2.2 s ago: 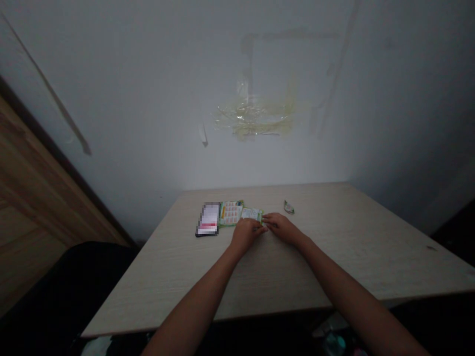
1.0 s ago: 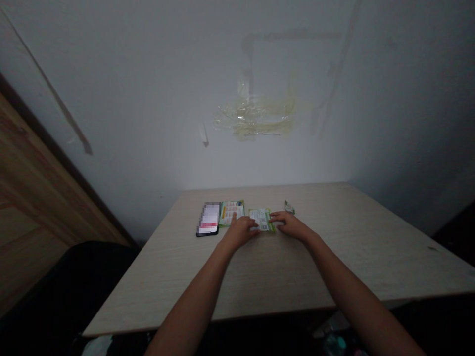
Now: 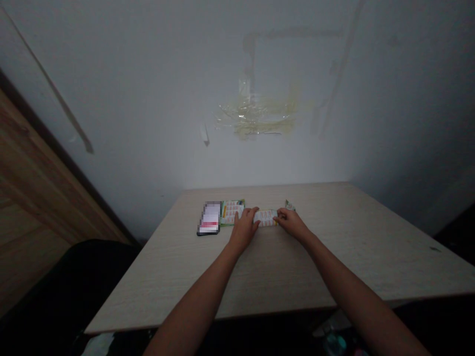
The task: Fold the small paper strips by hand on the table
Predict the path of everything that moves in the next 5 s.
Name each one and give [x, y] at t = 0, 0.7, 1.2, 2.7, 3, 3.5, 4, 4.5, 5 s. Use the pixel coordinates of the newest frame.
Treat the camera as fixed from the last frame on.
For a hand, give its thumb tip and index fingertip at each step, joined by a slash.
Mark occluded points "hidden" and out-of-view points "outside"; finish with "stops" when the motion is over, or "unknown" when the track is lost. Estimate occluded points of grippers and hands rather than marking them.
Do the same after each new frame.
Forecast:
left hand: [258, 221]/[259, 209] [259, 224]/[260, 225] [259, 224]/[260, 225] [261, 228]/[262, 229] stops
right hand: [274, 218]/[275, 218] [271, 220]/[270, 220] [269, 224]/[267, 223] [278, 224]/[267, 218] [276, 224]/[266, 218] [275, 224]/[266, 218] [273, 224]/[265, 219] stops

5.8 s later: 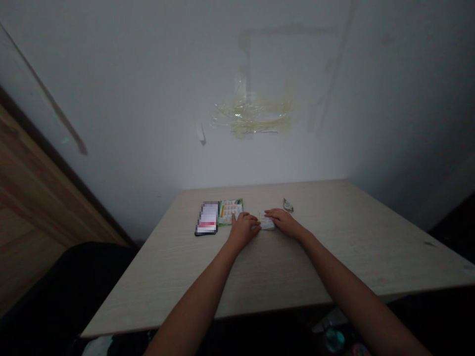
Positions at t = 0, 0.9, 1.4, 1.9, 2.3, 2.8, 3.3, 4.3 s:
right hand: [272, 219]/[264, 215] [271, 220]/[264, 216] [271, 221]/[263, 215] [272, 218]/[268, 216] [273, 218]/[270, 217] [273, 218]/[272, 219] [273, 219]/[271, 219] [275, 229]/[271, 218]

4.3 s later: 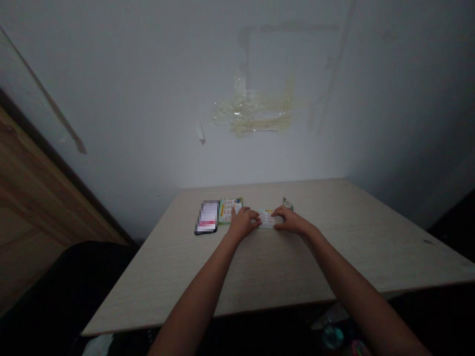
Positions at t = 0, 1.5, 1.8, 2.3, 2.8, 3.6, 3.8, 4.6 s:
right hand: [276, 228]/[271, 217] [275, 213]/[271, 213] [275, 214]/[270, 213] [274, 215]/[271, 211] [272, 220]/[271, 220] [270, 212]/[267, 210] [270, 212]/[267, 209] [270, 216]/[270, 213]

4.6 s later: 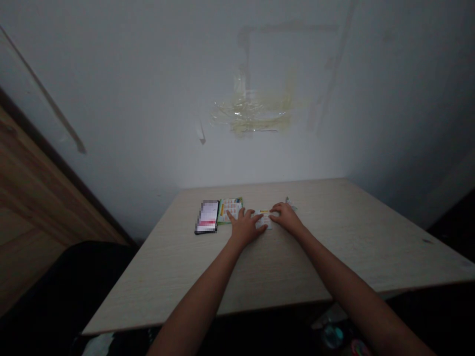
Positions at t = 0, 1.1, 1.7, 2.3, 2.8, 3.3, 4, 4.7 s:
right hand: [270, 216]/[270, 212] [272, 229]/[269, 215] [273, 220]/[272, 221] [271, 214]/[269, 213] [271, 213]/[267, 210] [270, 214]/[269, 212] [271, 219]/[269, 213] [272, 228]/[269, 213]

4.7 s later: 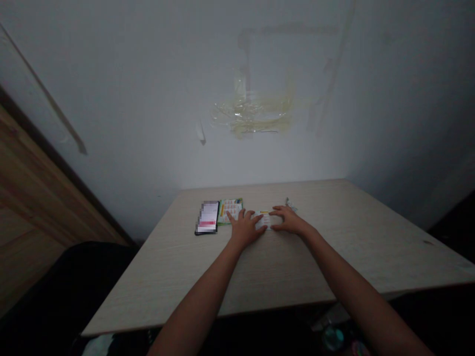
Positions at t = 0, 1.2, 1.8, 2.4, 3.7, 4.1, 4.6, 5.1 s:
right hand: [272, 229]/[269, 214] [273, 223]/[272, 223] [272, 216]/[270, 216] [271, 214]/[268, 210] [271, 224]/[270, 213] [272, 228]/[269, 213] [273, 229]/[269, 216] [274, 221]/[272, 221]

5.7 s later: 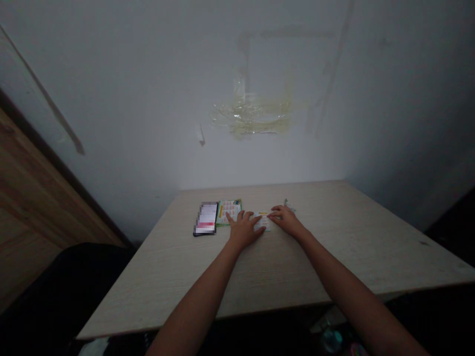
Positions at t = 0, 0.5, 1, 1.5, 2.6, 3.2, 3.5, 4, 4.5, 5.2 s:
right hand: [271, 217]/[268, 217] [270, 216]/[266, 212] [271, 216]/[268, 215] [269, 217]/[267, 212] [270, 231]/[267, 217] [268, 232]/[263, 220] [268, 230]/[264, 221] [269, 229]/[264, 220] [268, 227]/[264, 222] [265, 226]/[264, 225]

